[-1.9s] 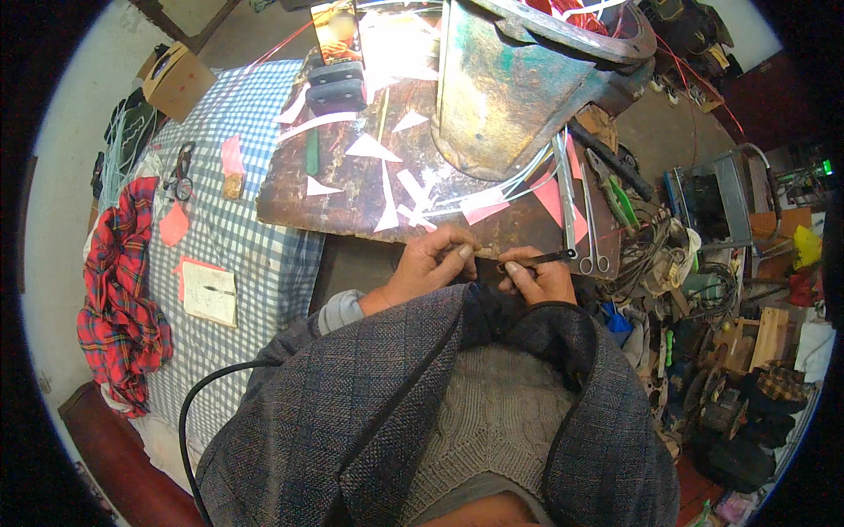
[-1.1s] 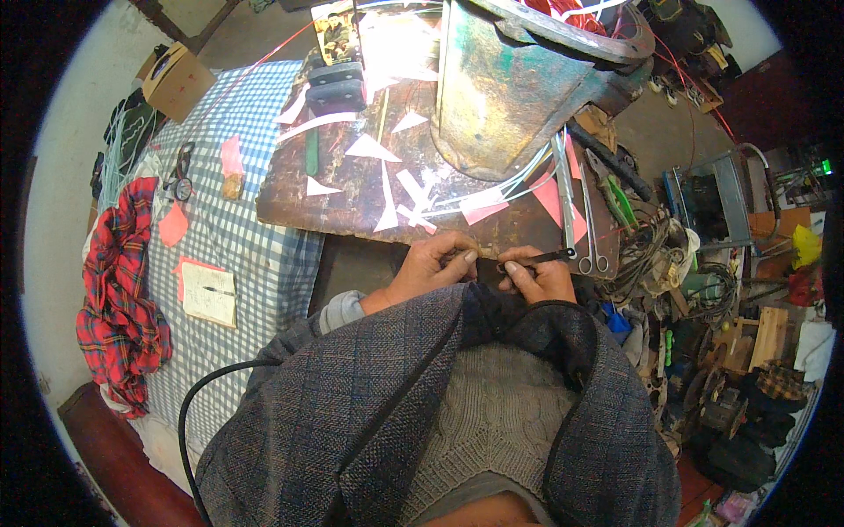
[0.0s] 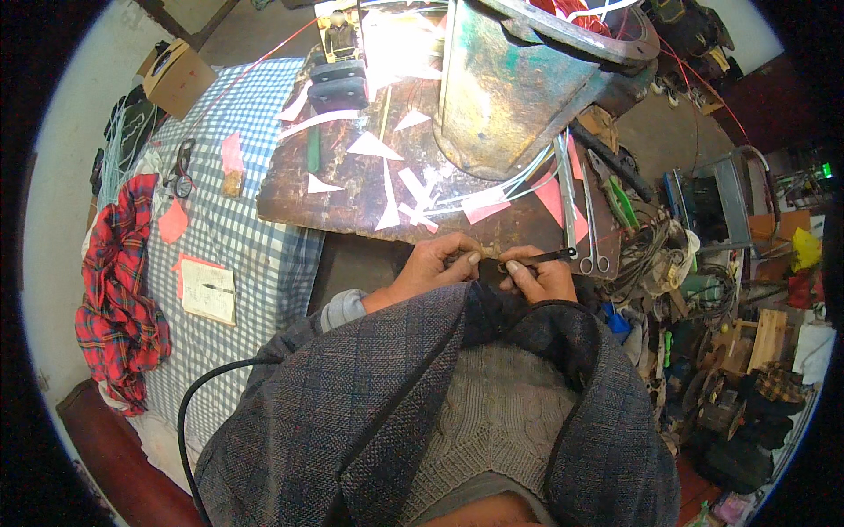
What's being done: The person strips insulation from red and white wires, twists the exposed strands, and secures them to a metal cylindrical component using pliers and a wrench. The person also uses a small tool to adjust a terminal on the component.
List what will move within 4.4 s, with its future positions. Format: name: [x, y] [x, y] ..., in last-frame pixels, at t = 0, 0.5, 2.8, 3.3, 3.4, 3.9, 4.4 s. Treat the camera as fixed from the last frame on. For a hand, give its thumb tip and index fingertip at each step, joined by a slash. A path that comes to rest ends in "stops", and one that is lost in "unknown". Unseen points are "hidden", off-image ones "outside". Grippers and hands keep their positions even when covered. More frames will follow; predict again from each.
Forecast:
dark hacksaw blade scraper: [541, 257] [542, 256] [543, 258] [542, 259] [543, 259] [580, 247] [624, 282]
right hand: [512, 265]/[505, 259] [514, 265]/[506, 257] [516, 267]/[507, 261] [514, 268]/[506, 261] [514, 268]/[506, 262] [549, 248]/[541, 239] [609, 281]/[601, 272]

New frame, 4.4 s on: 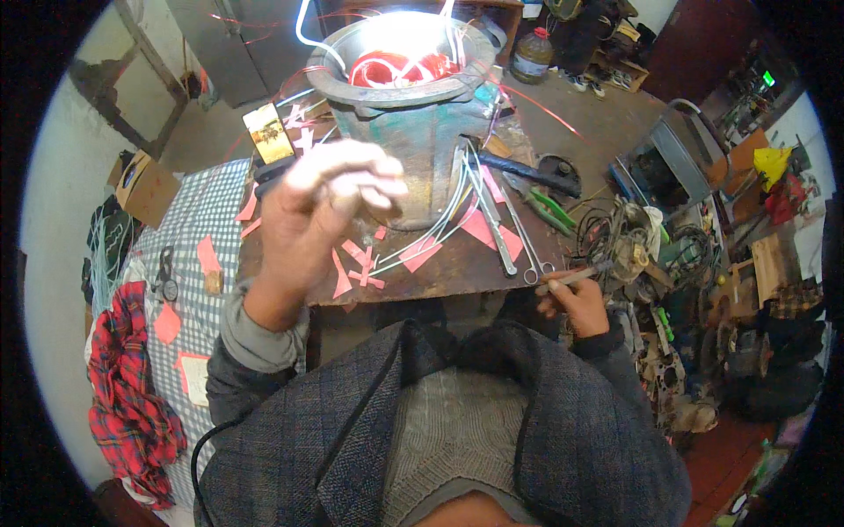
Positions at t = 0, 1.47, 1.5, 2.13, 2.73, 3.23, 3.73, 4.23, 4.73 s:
dark hacksaw blade scraper: [570, 278] [710, 194] [709, 188] [685, 38] [551, 26] [562, 8] [564, 24] [585, 37] [564, 42]
red copper lead wire with white sleeve: [437, 40] [437, 40] [437, 40] [457, 22] [465, 57] [467, 56] [466, 63] [479, 67] [459, 51]
left hand: [359, 186]/[373, 147] [494, 182]/[526, 116] [492, 166]/[521, 103] [448, 56]/[447, 32] [463, 53]/[452, 64] [459, 75]/[462, 54] [463, 52]/[468, 37] [474, 52]/[475, 45] [453, 60]/[447, 65]
right hand: [554, 281]/[546, 277] [684, 190]/[682, 172] [681, 185]/[679, 167] [632, 38]/[619, 21] [487, 51]/[488, 42] [514, 24]/[518, 25] [482, 58]/[489, 52] [531, 40]/[527, 40] [515, 40]/[500, 40]

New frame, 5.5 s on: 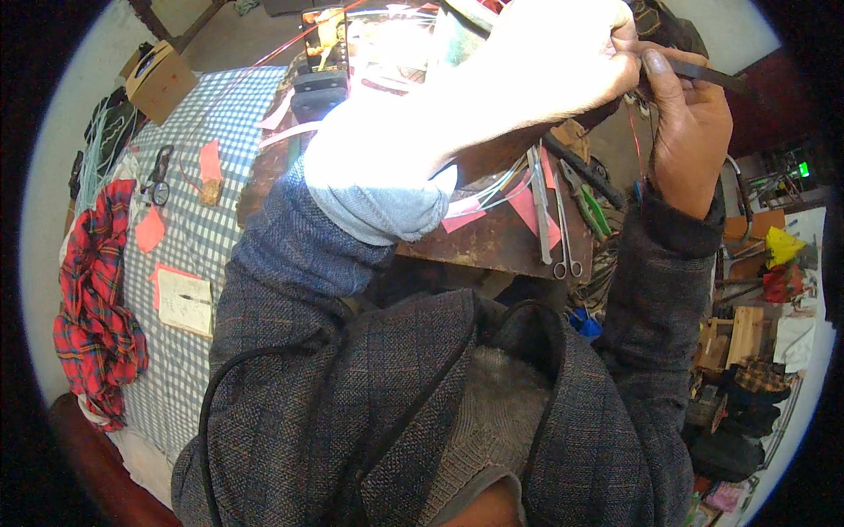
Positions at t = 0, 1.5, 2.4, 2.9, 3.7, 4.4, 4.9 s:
dark hacksaw blade scraper: [694, 71] [735, 95] [748, 105] [755, 110] [753, 118] [752, 127] [718, 102]
red copper lead wire with white sleeve: [633, 50] [653, 64] [651, 75] [654, 84] [632, 78] [651, 95] [629, 72]
left hand: [627, 51]/[615, 49] [637, 74]/[623, 54] [640, 76]/[653, 56] [618, 88]/[619, 74] [604, 83]/[618, 42] [615, 70]/[623, 69] [624, 53]/[651, 36]
right hand: [660, 64]/[650, 56] [688, 80]/[679, 72] [686, 73]/[677, 76] [709, 80]/[699, 92] [666, 82]/[671, 91] [705, 83]/[703, 84] [637, 70]/[643, 68]

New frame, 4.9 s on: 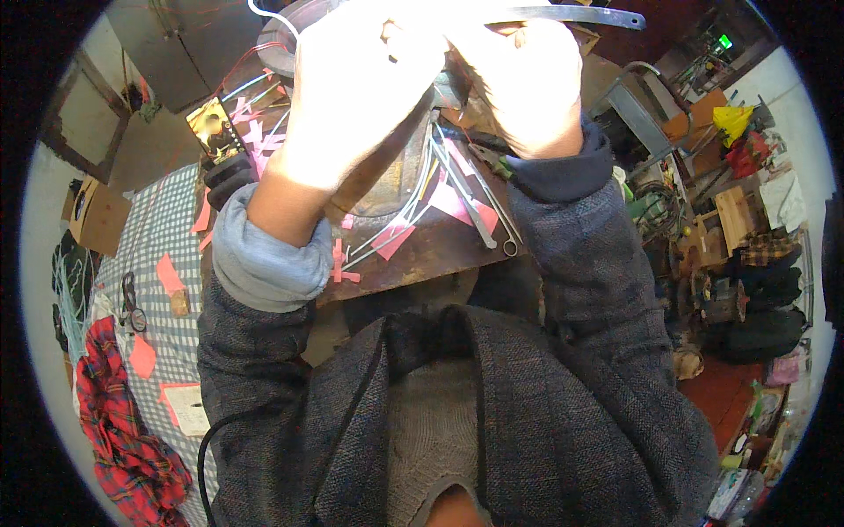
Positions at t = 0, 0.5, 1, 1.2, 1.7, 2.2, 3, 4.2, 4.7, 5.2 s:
dark hacksaw blade scraper: [561, 14] [561, 10] [579, 5] hidden hidden hidden hidden hidden [565, 111] hidden
red copper lead wire with white sleeve: [444, 42] [454, 42] [449, 29] [446, 30] [448, 31] [456, 36] [481, 34] [464, 63] [480, 63] [458, 95]
left hand: [430, 27]/outside [416, 28]/[407, 26] [418, 27]/[403, 20] [422, 27]/[405, 20] [408, 34]/[402, 17] [419, 23]/[402, 17] [429, 48]/[426, 40] [432, 61]/[466, 26] [426, 57]/[440, 41] [419, 70]/[433, 59]
right hand: [458, 34]/[467, 27] [480, 11]/[473, 10] [470, 16]/[460, 12] [470, 9]/[458, 7] [462, 13]/[450, 7] [475, 4]/[455, 3] [541, 2]/[522, 6] [494, 23]/[484, 26] [586, 51]/[545, 17] [487, 69]/[446, 55]

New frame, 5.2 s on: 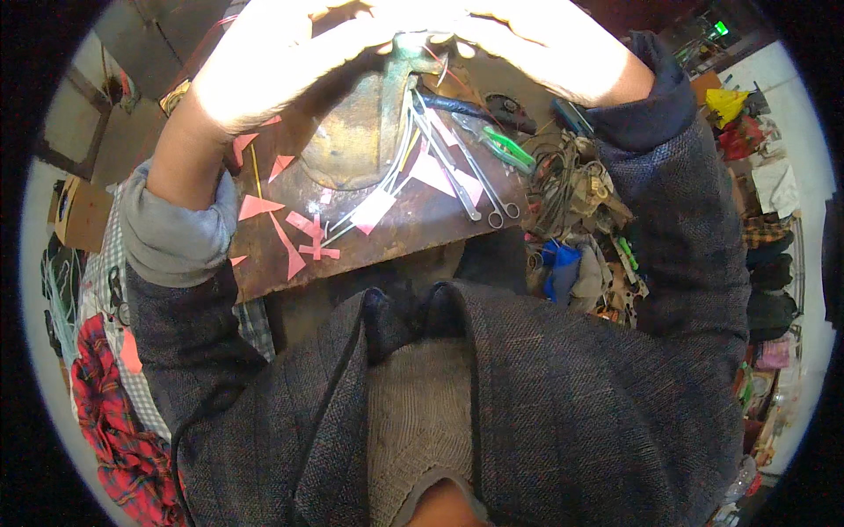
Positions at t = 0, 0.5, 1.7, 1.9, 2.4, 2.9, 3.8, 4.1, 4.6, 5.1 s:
red copper lead wire with white sleeve: [433, 53] [423, 65] [414, 61] [432, 35] [425, 36] [433, 33] [436, 30] stops
left hand: [390, 28]/[406, 17] [391, 35]/[409, 10] [386, 33]/[419, 7] [386, 42]/[391, 21] [386, 38]/[389, 9] [390, 29]/outside [396, 28]/[391, 18] [395, 28]/[394, 17] [392, 30]/[395, 21] [398, 14]/[397, 10]
right hand: [464, 24]/[420, 12] [424, 40]/[391, 10] [400, 30]/outside [439, 39]/[435, 14] [480, 35]/outside [460, 25]/outside [497, 31]/[474, 4] [495, 19]/outside [492, 27]/outside [498, 24]/[487, 0]

